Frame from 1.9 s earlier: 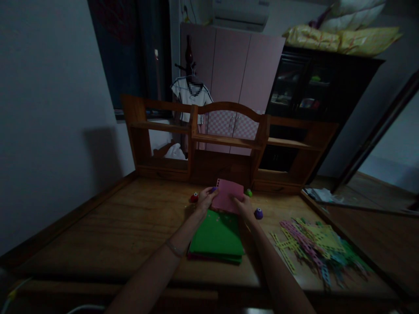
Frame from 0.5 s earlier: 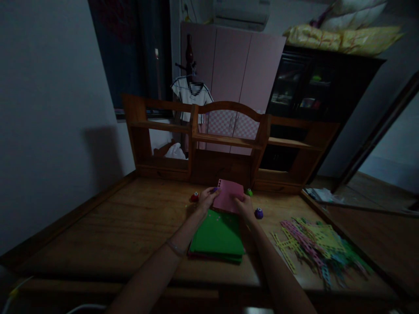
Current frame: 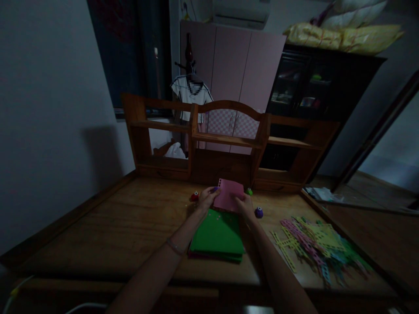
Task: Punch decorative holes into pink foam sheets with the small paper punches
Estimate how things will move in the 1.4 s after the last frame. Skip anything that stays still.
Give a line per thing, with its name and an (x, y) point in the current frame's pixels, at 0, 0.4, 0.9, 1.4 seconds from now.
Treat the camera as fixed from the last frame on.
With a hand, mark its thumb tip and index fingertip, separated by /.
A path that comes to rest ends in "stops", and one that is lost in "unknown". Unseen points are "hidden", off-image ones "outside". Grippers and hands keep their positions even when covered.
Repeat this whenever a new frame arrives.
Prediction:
pink foam sheet: (228, 194) (229, 194) (230, 195) (240, 188)
left hand: (221, 190)/(219, 188) (221, 190)/(219, 188) (216, 185)/(217, 186) (210, 182)/(215, 188)
right hand: (233, 196)/(232, 195) (234, 196)/(232, 195) (234, 195)/(233, 195) (242, 190)/(241, 190)

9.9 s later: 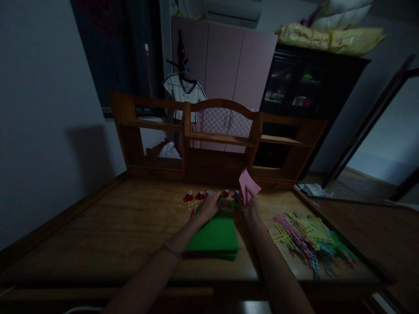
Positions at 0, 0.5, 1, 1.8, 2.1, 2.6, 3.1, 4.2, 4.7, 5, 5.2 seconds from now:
pink foam sheet: hidden hidden (238, 185) (227, 191) stops
green paper punch: hidden (220, 201) (214, 187) stops
left hand: (220, 202)/(225, 199) (223, 205)/(225, 197) (211, 185)/(214, 187) (210, 185)/(212, 184) (211, 186)/(213, 184) (213, 187)/(214, 183) (216, 188)/(216, 183) stops

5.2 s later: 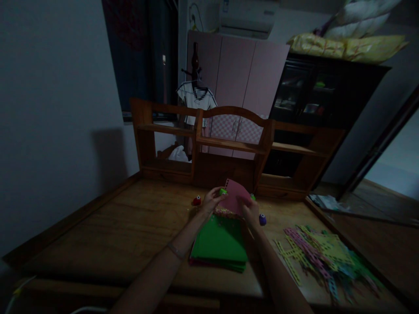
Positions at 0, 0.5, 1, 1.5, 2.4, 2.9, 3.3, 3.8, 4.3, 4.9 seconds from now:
left hand: (227, 196)/(224, 187) (227, 197)/(225, 190) (227, 197)/(224, 191) (227, 197)/(225, 191) (226, 197)/(224, 191) (226, 198)/(224, 192) (225, 196)/(222, 191) (218, 189)/(220, 187) (223, 193)/(220, 187) (220, 193)/(218, 188)

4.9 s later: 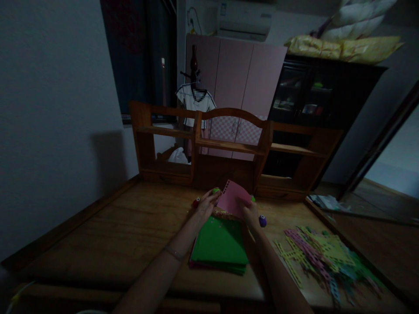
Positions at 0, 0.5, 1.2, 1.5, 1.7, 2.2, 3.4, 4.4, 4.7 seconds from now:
left hand: (220, 194)/(218, 189) (221, 193)/(221, 189) (223, 195)/(222, 190) (227, 198)/(225, 192) (227, 198)/(225, 192) (226, 199)/(224, 191) (222, 200)/(220, 193) (214, 188)/(215, 189) (216, 190)/(217, 189)

